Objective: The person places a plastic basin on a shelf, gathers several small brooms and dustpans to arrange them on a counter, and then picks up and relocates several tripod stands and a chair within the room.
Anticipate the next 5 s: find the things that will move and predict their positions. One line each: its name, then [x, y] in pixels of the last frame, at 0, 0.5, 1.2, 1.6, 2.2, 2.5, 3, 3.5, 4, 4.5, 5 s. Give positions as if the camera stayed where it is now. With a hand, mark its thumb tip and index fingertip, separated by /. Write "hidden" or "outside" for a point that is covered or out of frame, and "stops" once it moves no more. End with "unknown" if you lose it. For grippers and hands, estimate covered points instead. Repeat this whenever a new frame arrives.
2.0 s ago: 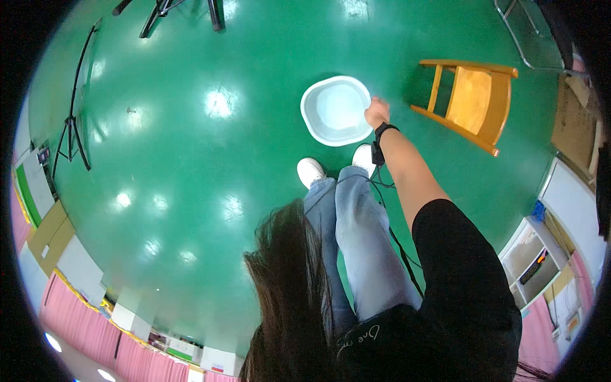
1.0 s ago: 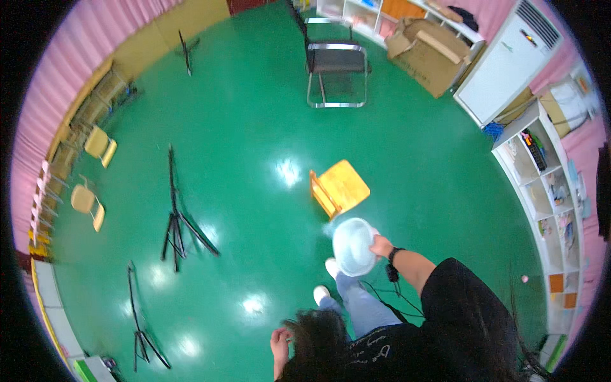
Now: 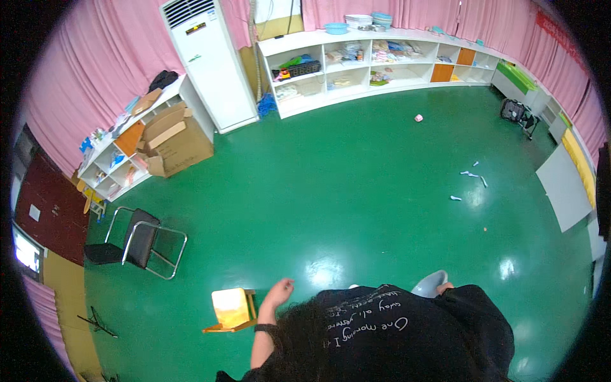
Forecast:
pale blue squarish plastic basin: [430, 285] [404, 236] [429, 174] [421, 116] [406, 60] [406, 52] [402, 41] [407, 31] [402, 29] stops
left hand: [290, 287]/[290, 282] [296, 211]/[297, 209] [350, 113]/[352, 113] [360, 92]/[361, 93] [385, 60]/[385, 66] [391, 52]/[393, 57] [390, 43]/[389, 44] [397, 33]/[397, 35] stops
right hand: [434, 288]/[437, 289] [420, 243]/[422, 243] [435, 181]/[434, 182] [429, 127]/[430, 129] [419, 67]/[419, 67] [419, 57]/[418, 57] [413, 47]/[412, 48] [418, 36]/[417, 37] [411, 33]/[410, 33] [408, 34]/[408, 34] [421, 36]/[420, 38]

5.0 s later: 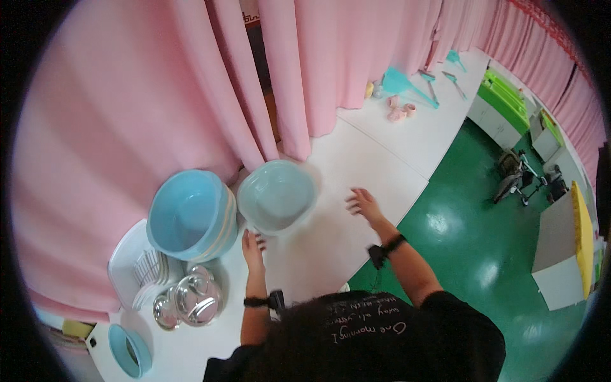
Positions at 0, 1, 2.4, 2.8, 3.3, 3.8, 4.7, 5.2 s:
left hand: [250, 235]/[249, 230] [427, 219]/[440, 215] [459, 139]/[460, 139] [441, 125]/[440, 122] [412, 106]/[402, 106] [420, 102]/[407, 101] [415, 100]/[413, 100] [414, 101]/[414, 102]
right hand: [357, 194]/[353, 193] [499, 244]/[500, 235] [509, 169]/[507, 167] [485, 126]/[482, 124] [442, 109]/[436, 106] [428, 104]/[427, 105] [466, 98]/[461, 95] [469, 104]/[463, 103]

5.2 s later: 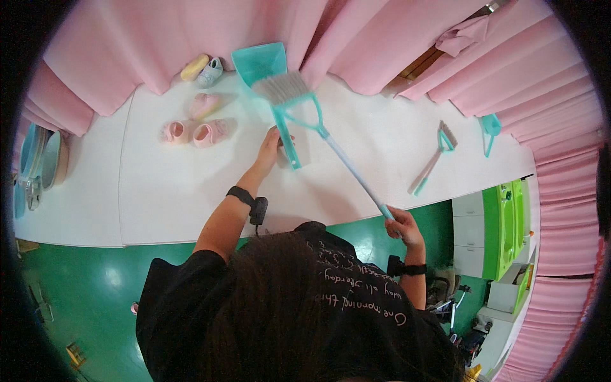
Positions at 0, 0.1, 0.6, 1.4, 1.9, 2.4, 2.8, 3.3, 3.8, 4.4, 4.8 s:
larger teal broom with grey tip: [334, 146] [332, 166] [293, 110] [280, 111] [282, 113] [285, 122] stops
smaller teal broom: [435, 157] [435, 157] [435, 157] [435, 157] [435, 157] [435, 157] [435, 157] [435, 157] [452, 158] [497, 166] [497, 151]
left hand: [274, 130]/[285, 130] [271, 133]/[282, 132] [279, 131]/[287, 127] [295, 140]/[289, 134] [292, 139]/[288, 134] [287, 141]/[281, 133] [275, 135]/[260, 125] [398, 177]/[398, 167] [439, 174]/[432, 172] [486, 180]/[482, 179] [488, 163]/[484, 160]
right hand: [387, 220]/[382, 206] [392, 232]/[386, 218] [340, 187]/[339, 172] [310, 190]/[311, 165] [308, 194]/[311, 167] [364, 207]/[367, 192] [415, 245]/[415, 239] [440, 277]/[439, 274] [457, 267]/[455, 264] [486, 207]/[486, 201] [491, 204]/[488, 200]

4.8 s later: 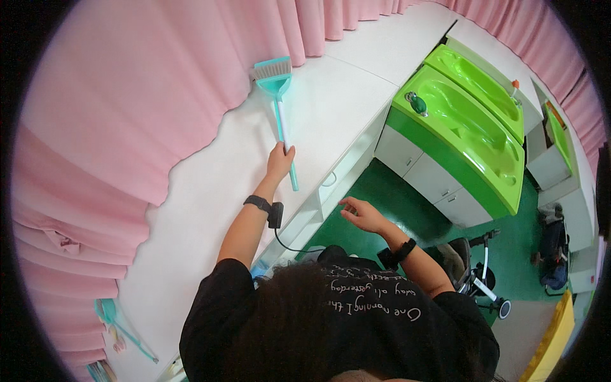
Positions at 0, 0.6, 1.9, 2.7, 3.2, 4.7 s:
larger teal broom with grey tip: [129, 334] [129, 334] [129, 334] [129, 334] [129, 334] [117, 317]
smaller teal broom: [282, 117] [274, 104] [275, 107] [259, 259] [254, 371] outside
smaller teal dustpan: [275, 84] [275, 84] [271, 84] [227, 224] [218, 350] outside
left hand: [293, 147]/[287, 150] [281, 137]/[275, 140] [277, 129]/[280, 133] [289, 286]/[287, 285] [289, 373]/[289, 371] outside
right hand: [342, 214]/[339, 204] [379, 161]/[377, 159] [371, 124]/[368, 125] [250, 226]/[234, 228] [231, 361]/[227, 356] [128, 321]/[129, 312]

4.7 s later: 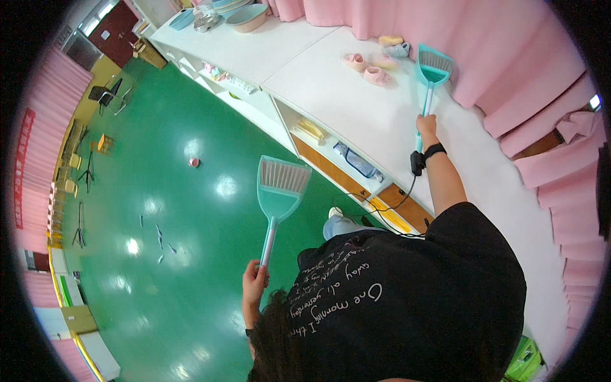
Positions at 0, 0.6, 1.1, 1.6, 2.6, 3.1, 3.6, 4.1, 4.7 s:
larger teal broom with grey tip: [428, 100] [440, 103] [402, 71] [310, 25] outside [256, 3] [247, 7] stops
larger teal dustpan: [433, 73] [433, 69] [381, 29] [277, 1] outside stops
smaller teal broom: [271, 232] [244, 163] [199, 132] [192, 82] [228, 10] [239, 11] [240, 11] [236, 16] [235, 14]
smaller teal dustpan: [281, 197] [249, 127] [202, 99] [198, 55] outside outside outside outside outside
left hand: [264, 266]/[265, 265] [225, 188]/[227, 188] [182, 146]/[184, 148] [173, 89]/[176, 91] [208, 11]/[209, 14] [217, 12]/[220, 15] [221, 12]/[224, 13] [218, 11]/[225, 13] [209, 12]/[217, 14]
right hand: [419, 114]/[428, 118] [425, 110]/[432, 120] [381, 81]/[390, 92] [294, 30]/[303, 34] [240, 4]/[248, 5] [236, 7]/[242, 5] [226, 12]/[234, 4] [229, 19]/[238, 10] [226, 13]/[234, 4]

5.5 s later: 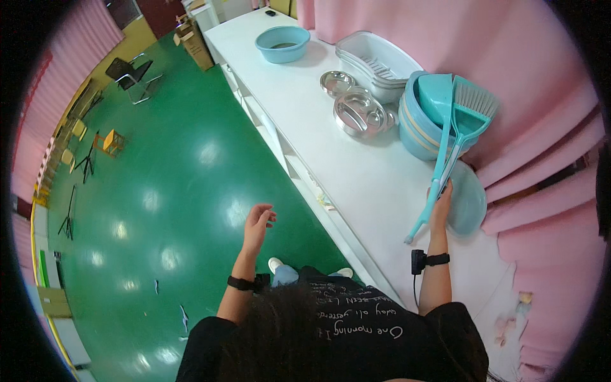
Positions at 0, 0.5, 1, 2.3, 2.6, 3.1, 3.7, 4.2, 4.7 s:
larger teal broom with grey tip: [453, 158] [453, 184] [430, 189] [430, 189] hidden hidden hidden hidden hidden
larger teal dustpan: [470, 119] [463, 122] hidden [441, 118] hidden hidden hidden hidden hidden
smaller teal broom: [443, 148] [460, 153] [443, 168] hidden hidden hidden hidden hidden hidden
smaller teal dustpan: [437, 99] [433, 100] hidden [422, 114] hidden hidden hidden hidden hidden
left hand: [267, 211]/[271, 207] [200, 219]/[203, 216] [226, 192]/[228, 189] [206, 195]/[207, 193] [186, 175]/[187, 174] [166, 169]/[168, 168] [149, 143]/[151, 143] [135, 121]/[136, 121] [123, 120]/[124, 120]
right hand: [433, 189]/[449, 179] [435, 216]/[448, 202] [445, 248]/[459, 241] [300, 152]/[300, 150] [266, 115]/[266, 115] [203, 126]/[203, 127] [167, 109]/[167, 110] [153, 94]/[153, 94] [143, 89]/[144, 90]

